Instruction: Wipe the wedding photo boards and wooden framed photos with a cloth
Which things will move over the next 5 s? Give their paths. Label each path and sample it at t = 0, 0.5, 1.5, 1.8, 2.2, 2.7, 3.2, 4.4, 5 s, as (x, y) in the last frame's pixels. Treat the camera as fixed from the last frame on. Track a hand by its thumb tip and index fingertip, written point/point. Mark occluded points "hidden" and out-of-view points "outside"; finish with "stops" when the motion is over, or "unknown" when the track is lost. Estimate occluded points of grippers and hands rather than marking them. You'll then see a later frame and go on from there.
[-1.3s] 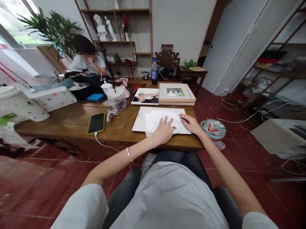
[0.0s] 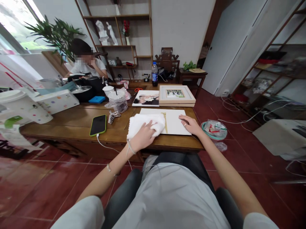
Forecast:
white cloth: (146, 126) (146, 117) (143, 126) (145, 114) (144, 116) (144, 122) (146, 110) (154, 115) (153, 127)
left hand: (153, 135)/(156, 133) (156, 124)/(154, 124) (150, 135)/(150, 135) (154, 121)/(151, 121) (150, 123)/(149, 123) (147, 131)/(148, 133) (153, 116)/(151, 116) (162, 122)/(165, 119) (158, 135)/(165, 132)

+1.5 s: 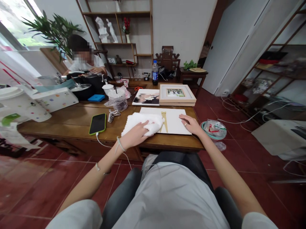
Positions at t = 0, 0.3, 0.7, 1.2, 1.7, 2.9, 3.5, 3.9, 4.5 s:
white cloth: (143, 125) (145, 113) (144, 115) (144, 121) (146, 109) (154, 114) (153, 126) (157, 109) (166, 132)
left hand: (150, 134)/(150, 134) (154, 120)/(151, 120) (150, 122)/(149, 122) (147, 130)/(148, 132) (153, 115)/(151, 115) (162, 121)/(165, 119) (159, 135)/(165, 132) (166, 114)/(165, 113) (176, 143)/(177, 140)

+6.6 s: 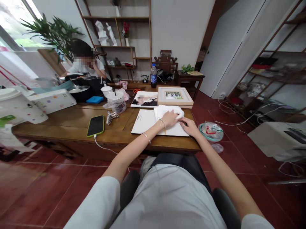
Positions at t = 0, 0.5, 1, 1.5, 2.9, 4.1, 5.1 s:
white cloth: (169, 113) (167, 134) (163, 114) (164, 129) (144, 135) (136, 131) (140, 126)
left hand: (179, 118)/(178, 116) (176, 146)/(176, 142) (173, 121)/(173, 117) (172, 138)/(173, 137) (147, 147)/(153, 146) (139, 140)/(138, 145) (145, 135)/(147, 135)

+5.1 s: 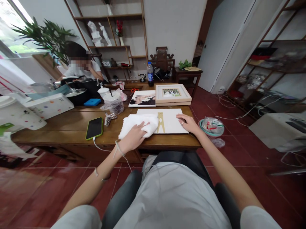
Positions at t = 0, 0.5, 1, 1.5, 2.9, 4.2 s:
white cloth: (139, 126) (143, 117) (153, 113) (155, 130) (164, 117) (164, 114)
left hand: (145, 135)/(147, 135) (151, 124)/(150, 126) (162, 119)/(163, 119) (162, 140)/(166, 137) (176, 119)/(173, 119) (173, 122)/(175, 118)
right hand: (180, 121)/(176, 118) (180, 121)/(175, 118) (180, 121)/(175, 119) (180, 121)/(176, 118) (180, 121)/(175, 118) (182, 118)/(178, 112)

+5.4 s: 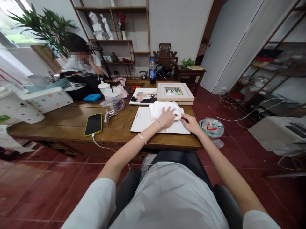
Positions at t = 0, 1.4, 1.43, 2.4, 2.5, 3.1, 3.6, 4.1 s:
white cloth: (165, 111) (161, 128) (161, 128) (148, 111) (146, 112) (142, 123) (143, 110) (133, 129)
left hand: (175, 119)/(176, 116) (168, 138)/(170, 135) (168, 140)/(170, 137) (159, 115)/(157, 114) (156, 117)/(155, 115) (147, 131)/(149, 131) (150, 115)/(150, 113) (140, 138)/(138, 141)

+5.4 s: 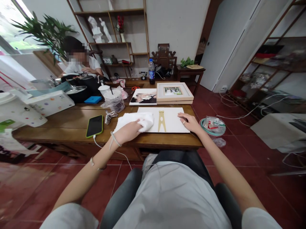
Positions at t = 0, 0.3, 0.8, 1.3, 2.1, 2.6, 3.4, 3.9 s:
white cloth: (135, 123) (140, 111) (144, 126) (145, 113) (149, 119) (158, 109) (160, 118) (169, 122)
left hand: (141, 130)/(143, 132) (150, 116)/(148, 117) (152, 134)/(150, 136) (153, 121)/(149, 119) (151, 128)/(151, 128) (165, 114)/(166, 113) (165, 126)/(170, 122) (177, 134)/(180, 132)
right hand: (181, 119)/(177, 117) (181, 119)/(177, 117) (181, 119)/(177, 117) (181, 119)/(177, 117) (181, 119)/(177, 117) (181, 119)/(177, 117) (181, 119)/(177, 117) (183, 116)/(180, 111)

